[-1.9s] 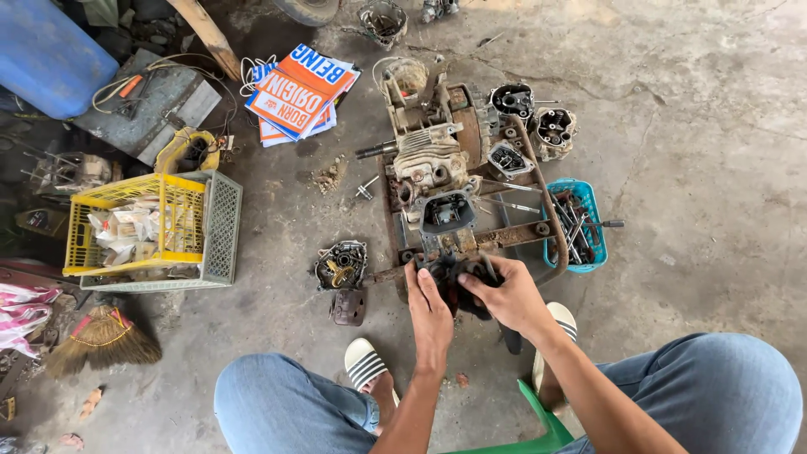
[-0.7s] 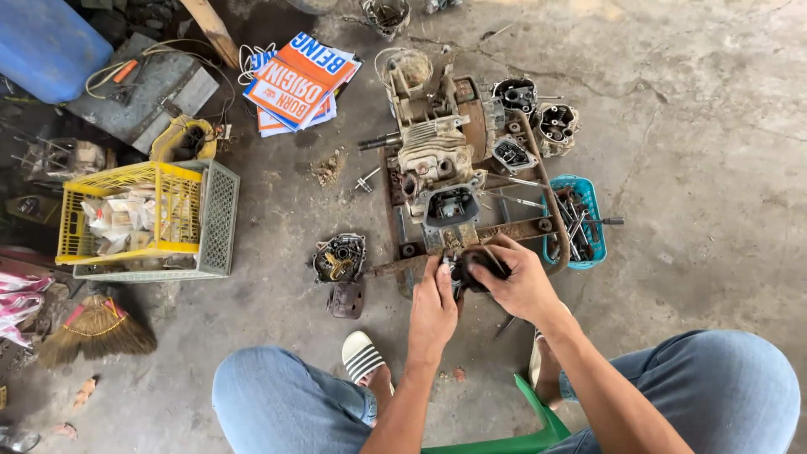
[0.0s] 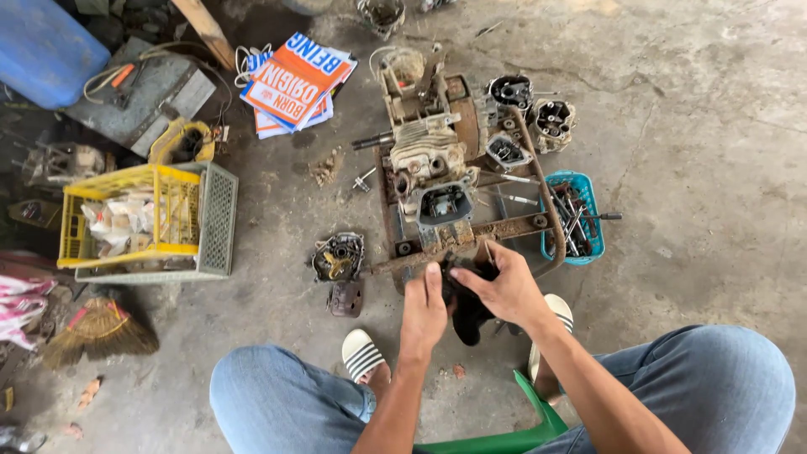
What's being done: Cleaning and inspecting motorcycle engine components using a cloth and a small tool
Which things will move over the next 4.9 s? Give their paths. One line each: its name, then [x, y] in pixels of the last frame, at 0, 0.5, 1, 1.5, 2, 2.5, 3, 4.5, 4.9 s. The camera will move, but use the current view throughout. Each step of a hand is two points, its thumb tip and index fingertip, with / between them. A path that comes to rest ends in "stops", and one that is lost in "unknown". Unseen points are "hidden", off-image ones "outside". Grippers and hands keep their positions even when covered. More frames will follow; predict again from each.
dark cleaning cloth: [472, 303] [468, 303] [463, 292] [467, 280] [480, 302] [491, 290] [484, 296] [477, 310] [482, 308]
left hand: [421, 270]/[439, 285] [420, 274]/[435, 276] [416, 274]/[447, 283] [433, 263]/[453, 292] [458, 278]/[455, 266] [456, 272]/[455, 273] [464, 286]/[461, 296] [461, 287]/[462, 271] [457, 288]/[462, 264]
right hand: [457, 276]/[476, 277] [451, 289]/[468, 280] [443, 270]/[468, 274] [448, 264]/[476, 275] [474, 248]/[475, 268] [472, 270]/[475, 242] [486, 229]/[488, 256] [466, 263]/[471, 274] [458, 281]/[464, 275]

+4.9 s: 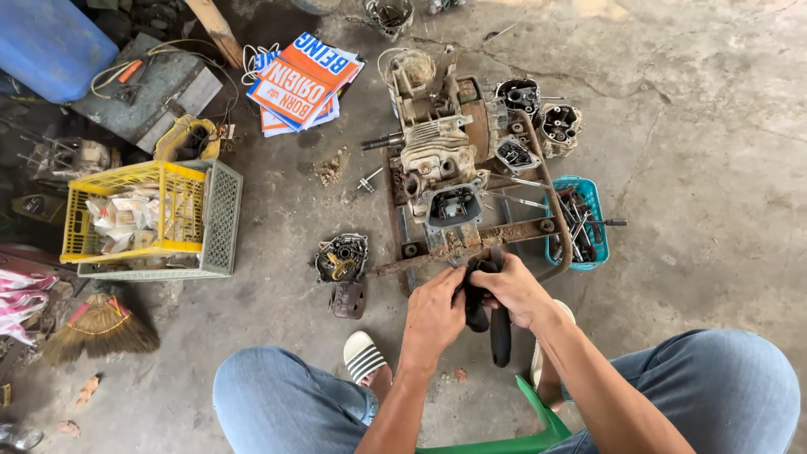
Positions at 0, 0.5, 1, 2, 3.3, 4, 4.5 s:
dark cleaning cloth: [487, 306] [478, 321] [482, 281] [480, 269] [483, 270] [489, 289] [487, 282]
small black metal engine part: [463, 282] [459, 271] [462, 273] [459, 282] [448, 274] [446, 268] [453, 272]
left hand: [463, 286]/[468, 262] [455, 279]/[461, 253] [471, 292]/[469, 259] [462, 289]/[470, 276] [453, 284]/[451, 267] [448, 274]/[441, 255] [459, 275]/[458, 254]
right hand: [464, 279]/[470, 273] [457, 270]/[459, 288] [467, 275]/[481, 295] [471, 270]/[473, 264] [481, 261]/[478, 265] [477, 268]/[477, 268] [470, 263]/[477, 265]

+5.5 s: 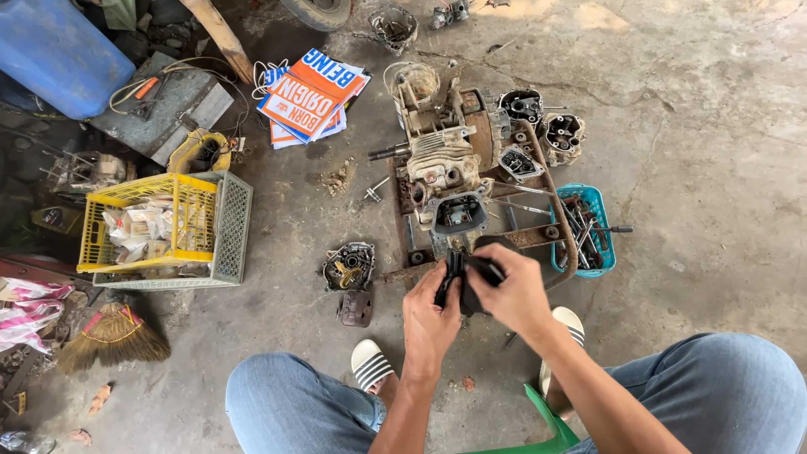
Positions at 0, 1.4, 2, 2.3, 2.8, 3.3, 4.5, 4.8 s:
dark cleaning cloth: [480, 275] [482, 277] [470, 297] [477, 291] [474, 271] [476, 301] [472, 280] [472, 294]
small black metal engine part: [449, 275] [441, 275] [451, 284] [452, 284] [456, 293] [449, 291] [443, 288] [436, 282]
left hand: [457, 280]/[451, 260] [448, 280]/[441, 261] [458, 293]/[453, 272] [458, 292]/[452, 270] [458, 301]/[462, 283] [457, 296]/[460, 279] [461, 299]/[461, 280] [448, 283]/[449, 278]
right hand: [471, 274]/[466, 261] [471, 272]/[468, 254] [467, 279]/[469, 271] [474, 276]/[469, 269] [466, 284]/[461, 270] [474, 277]/[473, 267] [460, 256]/[455, 254] [456, 273]/[448, 256]

